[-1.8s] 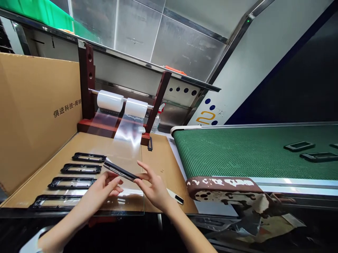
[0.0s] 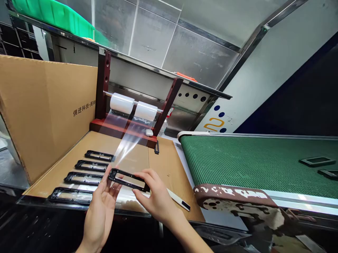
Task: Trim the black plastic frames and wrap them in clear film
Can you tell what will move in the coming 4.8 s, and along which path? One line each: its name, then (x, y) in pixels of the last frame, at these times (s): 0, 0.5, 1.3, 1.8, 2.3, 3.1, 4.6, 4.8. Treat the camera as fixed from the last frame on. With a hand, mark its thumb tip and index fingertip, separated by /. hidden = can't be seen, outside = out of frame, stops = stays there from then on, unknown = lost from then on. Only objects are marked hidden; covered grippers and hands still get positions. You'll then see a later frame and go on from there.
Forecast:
black plastic frame: (129, 181) (126, 181) (122, 179) (122, 178) (125, 177) (126, 207) (133, 199) (133, 199)
white craft knife: (177, 199) (177, 199) (177, 199) (177, 199) (177, 199) (177, 199) (160, 185) (163, 182)
clear film strip: (128, 146) (130, 147) (131, 148) (133, 148) (134, 147) (134, 161) (138, 160) (138, 160)
left hand: (103, 175)/(109, 165) (110, 180)/(110, 165) (115, 175)/(112, 166) (110, 175)/(112, 165) (120, 176)/(115, 166) (99, 197)/(107, 186) (38, 205)/(36, 192) (50, 193)/(56, 186)
right hand: (137, 189)/(133, 175) (132, 190)/(128, 175) (131, 192)/(127, 172) (131, 188)/(129, 171) (133, 186)/(129, 174) (138, 216)/(134, 198) (170, 190)/(169, 189) (172, 189)/(172, 189)

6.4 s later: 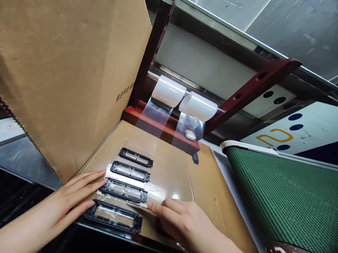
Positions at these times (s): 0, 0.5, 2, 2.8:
white craft knife: (144, 206) (149, 186) (159, 170) (142, 166)
left hand: (91, 201)/(107, 179) (108, 182)/(114, 164) (113, 163)/(119, 151) (114, 157)/(120, 148)
right hand: (159, 214)/(147, 206) (164, 202)/(152, 191) (171, 181)/(160, 173) (144, 165)/(136, 159)

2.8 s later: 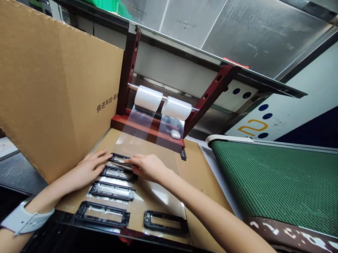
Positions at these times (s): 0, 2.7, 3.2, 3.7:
black plastic frame: (102, 214) outside outside outside
white craft knife: (126, 165) (202, 212) stops
right hand: (132, 166)/(125, 162) outside outside/(84, 249) outside

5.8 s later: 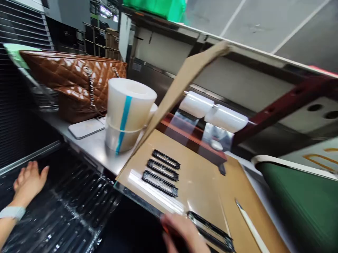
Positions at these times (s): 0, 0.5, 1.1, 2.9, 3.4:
black plastic frame: (160, 183) (158, 186) (139, 251) hidden hidden
right hand: (170, 223)/(168, 198) (181, 207)/(174, 193) outside/(160, 236) outside (180, 183)/(175, 171)

